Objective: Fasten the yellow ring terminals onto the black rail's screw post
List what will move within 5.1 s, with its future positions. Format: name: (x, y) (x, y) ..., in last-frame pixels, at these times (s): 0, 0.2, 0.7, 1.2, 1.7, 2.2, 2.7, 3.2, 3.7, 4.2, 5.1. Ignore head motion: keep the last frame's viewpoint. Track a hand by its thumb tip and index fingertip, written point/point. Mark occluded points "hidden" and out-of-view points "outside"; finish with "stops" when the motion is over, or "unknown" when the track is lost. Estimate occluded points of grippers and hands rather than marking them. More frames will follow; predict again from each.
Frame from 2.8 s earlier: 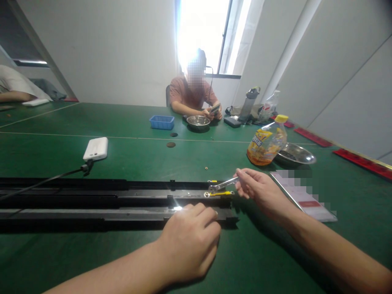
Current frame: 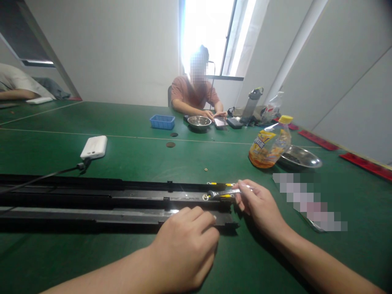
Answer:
silver wrench: (225, 193) (224, 193) (224, 192) (224, 193) (224, 193) (226, 193) (224, 189) (225, 194) (223, 190) (225, 199) (235, 192)
right hand: (235, 180)/(233, 192) (233, 180)/(232, 192) (233, 180)/(232, 192) (233, 180)/(234, 193) (233, 180)/(233, 193) (232, 183)/(230, 187) (227, 177)/(228, 181) (228, 187)/(231, 190) (228, 177)/(226, 181) (227, 195)/(237, 209) (244, 181)/(252, 199)

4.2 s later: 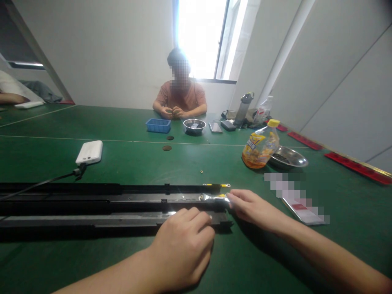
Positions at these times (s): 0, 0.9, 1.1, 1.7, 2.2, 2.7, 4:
silver wrench: (219, 198) (228, 192) (225, 193) (220, 188) (218, 189) (220, 193) (220, 188)
right hand: (220, 195)/(231, 208) (236, 181)/(244, 198) (232, 181)/(237, 198) (222, 176)/(231, 190) (219, 177)/(230, 191) (223, 183)/(232, 198) (222, 176)/(234, 189)

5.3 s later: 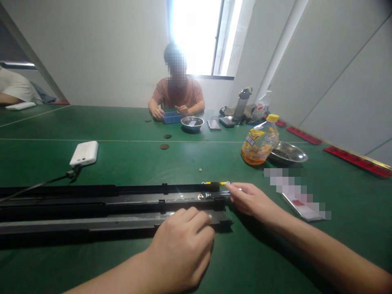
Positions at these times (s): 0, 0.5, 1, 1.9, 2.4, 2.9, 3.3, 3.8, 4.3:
silver wrench: (222, 194) (221, 185) (219, 187) (220, 190) (222, 194) (226, 188) (227, 195) (225, 195) (222, 194)
right hand: (224, 183)/(232, 199) (223, 174)/(235, 188) (219, 175)/(232, 188) (219, 178)/(230, 192) (222, 182)/(229, 197) (230, 176)/(239, 191) (231, 182)/(241, 201) (226, 182)/(233, 201) (221, 183)/(226, 199)

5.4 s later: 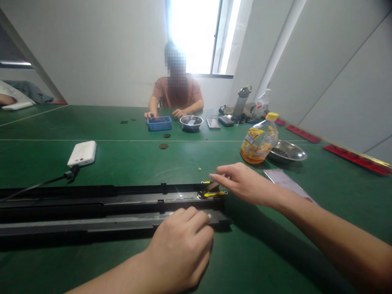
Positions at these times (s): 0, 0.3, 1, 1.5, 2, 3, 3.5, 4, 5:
silver wrench: (214, 185) (220, 181) (219, 190) (221, 194) (220, 195) (217, 190) (212, 186) (213, 181) (221, 195)
right hand: (209, 176)/(227, 186) (220, 167)/(234, 182) (223, 177)/(231, 194) (226, 180)/(236, 200) (223, 181)/(232, 201) (216, 178)/(226, 193) (210, 169)/(225, 180) (213, 165)/(232, 176) (226, 183)/(233, 203)

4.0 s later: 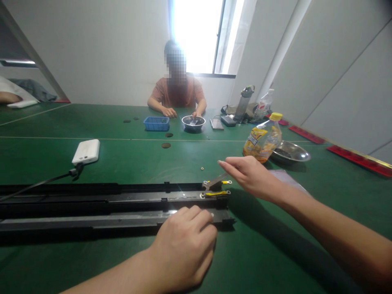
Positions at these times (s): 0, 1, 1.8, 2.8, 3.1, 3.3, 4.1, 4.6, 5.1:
silver wrench: (217, 180) (226, 195) (221, 192) (211, 185) (227, 189) (228, 192) (226, 193) (225, 193) (219, 188)
right hand: (217, 165)/(236, 175) (230, 183)/(237, 202) (223, 180)/(230, 195) (208, 177)/(225, 182) (232, 174)/(241, 192) (235, 180)/(242, 199) (229, 178)/(234, 195) (228, 179)/(235, 196) (221, 171)/(232, 185)

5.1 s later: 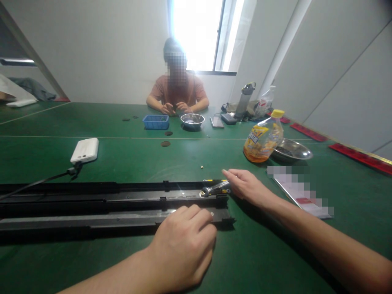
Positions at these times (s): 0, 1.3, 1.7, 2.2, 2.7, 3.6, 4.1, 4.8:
silver wrench: (219, 187) (229, 189) (220, 187) (218, 185) (216, 184) (221, 191) (224, 194) (233, 190)
right hand: (221, 170)/(232, 184) (233, 176)/(243, 191) (222, 173)/(234, 188) (218, 172)/(232, 183) (215, 174)/(233, 180) (221, 180)/(232, 196) (225, 189)/(240, 203) (236, 181)/(243, 195)

